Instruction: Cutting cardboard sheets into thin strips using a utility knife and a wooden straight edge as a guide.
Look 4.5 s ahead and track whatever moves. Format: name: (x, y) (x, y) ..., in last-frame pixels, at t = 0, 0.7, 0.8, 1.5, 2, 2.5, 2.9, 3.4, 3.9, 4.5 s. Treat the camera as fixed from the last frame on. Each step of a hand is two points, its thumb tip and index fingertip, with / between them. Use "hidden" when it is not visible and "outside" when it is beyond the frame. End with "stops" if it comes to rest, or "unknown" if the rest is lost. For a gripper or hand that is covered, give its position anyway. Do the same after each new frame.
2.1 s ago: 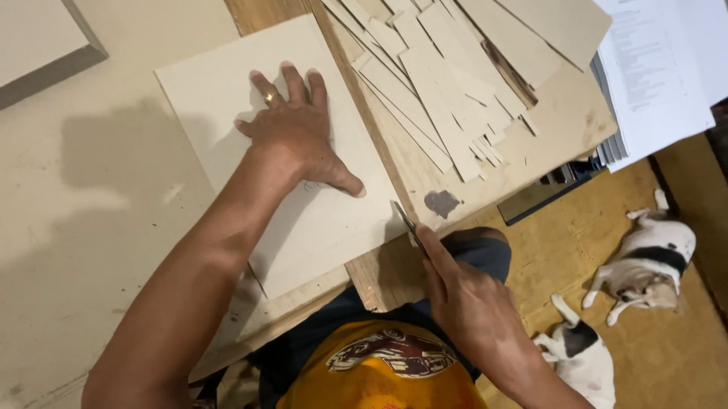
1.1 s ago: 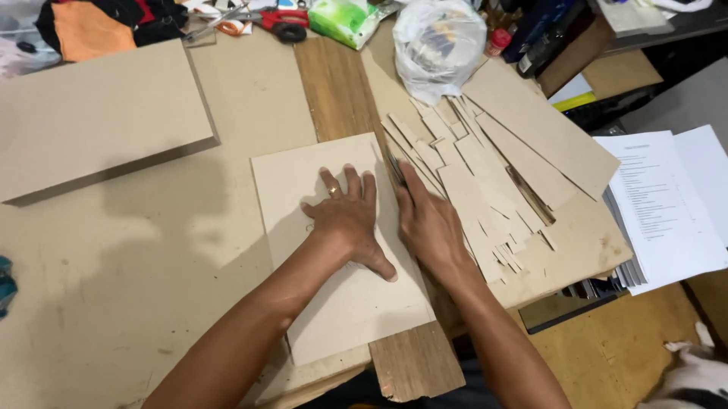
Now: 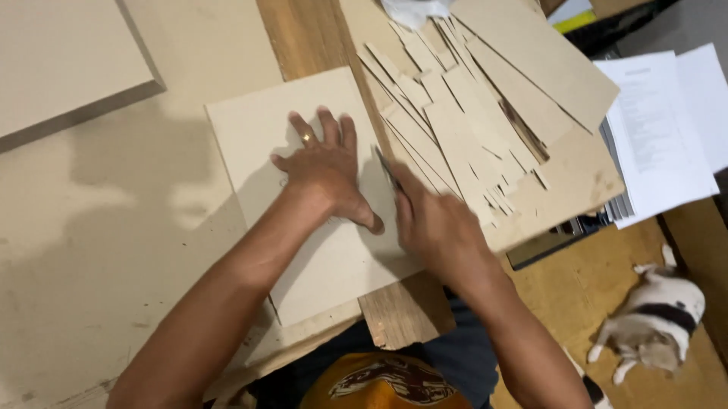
utility knife: (388, 172) (428, 292) (432, 296) (379, 117) (357, 91) (384, 163) (429, 287) (424, 230) (451, 185) (358, 92)
right hand: (396, 198)/(390, 165) (444, 351)/(442, 295) (449, 348)/(447, 295) (391, 148)/(387, 113) (368, 116)/(364, 86) (388, 188)/(383, 158) (443, 338)/(443, 288) (435, 268)/(435, 226) (449, 226)/(450, 187) (370, 121)/(365, 87)

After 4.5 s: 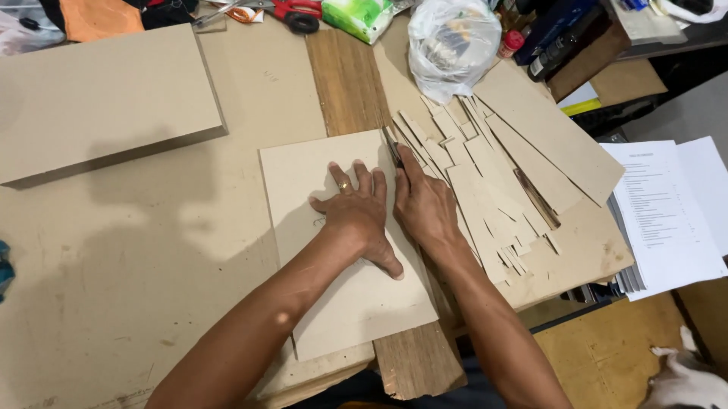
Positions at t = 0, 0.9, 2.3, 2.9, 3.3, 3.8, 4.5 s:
utility knife: (392, 149) (407, 206) (427, 200) (390, 148) (390, 147) (436, 306) (461, 284)
right hand: (401, 174)/(399, 145) (412, 230)/(409, 203) (435, 240)/(437, 206) (399, 173)/(397, 146) (396, 173)/(394, 149) (448, 350)/(448, 306) (470, 329)/(476, 287)

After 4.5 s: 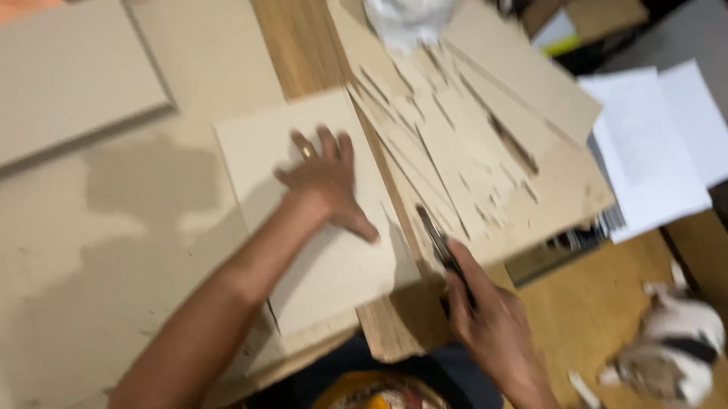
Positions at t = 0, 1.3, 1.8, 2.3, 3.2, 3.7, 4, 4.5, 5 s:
utility knife: (437, 240) (367, 149) (430, 306) (393, 175) (350, 106) (423, 288) (446, 311) (430, 220) (385, 155)
thin cardboard strip: hidden hidden hidden hidden hidden (383, 187) (383, 187) (391, 163) (362, 118)
right hand: (448, 283)/(452, 241) (374, 172)/(370, 145) (444, 357)/(443, 305) (404, 208)/(401, 171) (361, 129)/(354, 106) (432, 328)/(432, 281) (460, 352)/(458, 300) (440, 256)/(438, 221) (409, 169)/(408, 136)

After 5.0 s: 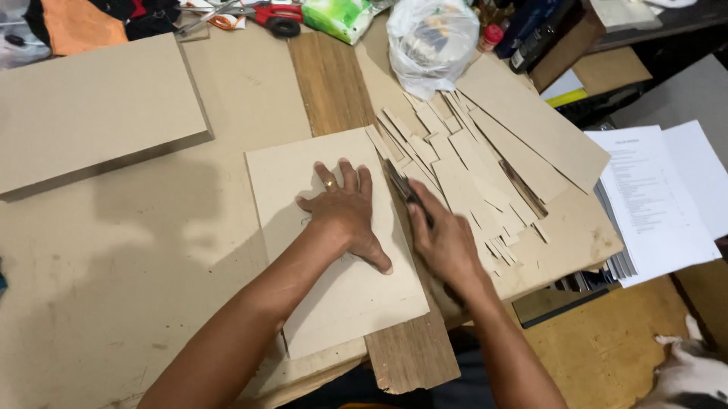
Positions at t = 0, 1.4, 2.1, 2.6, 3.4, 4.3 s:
utility knife: (403, 186) (378, 156) (430, 327) (459, 299) (375, 147) (419, 280)
right hand: (425, 200)/(425, 169) (385, 176)/(382, 150) (444, 387)/(446, 331) (468, 348)/(474, 304) (384, 169)/(380, 143) (430, 321)/(428, 283)

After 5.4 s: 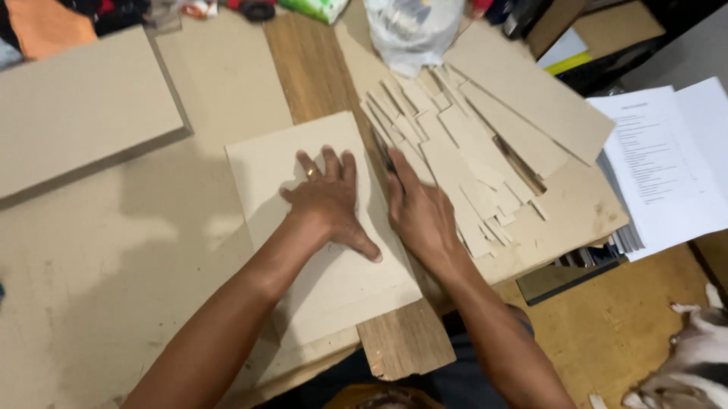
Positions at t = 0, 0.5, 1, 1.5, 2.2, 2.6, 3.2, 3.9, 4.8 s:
utility knife: (383, 151) (357, 131) (369, 162) (435, 335) (436, 258) (435, 242) (362, 136) (386, 213) (439, 293)
right hand: (394, 183)/(391, 154) (367, 154)/(362, 128) (374, 177)/(369, 157) (447, 381)/(446, 328) (440, 287)/(435, 253) (450, 279)/(446, 242) (372, 162)/(370, 133) (394, 238)/(388, 210) (450, 336)/(453, 296)

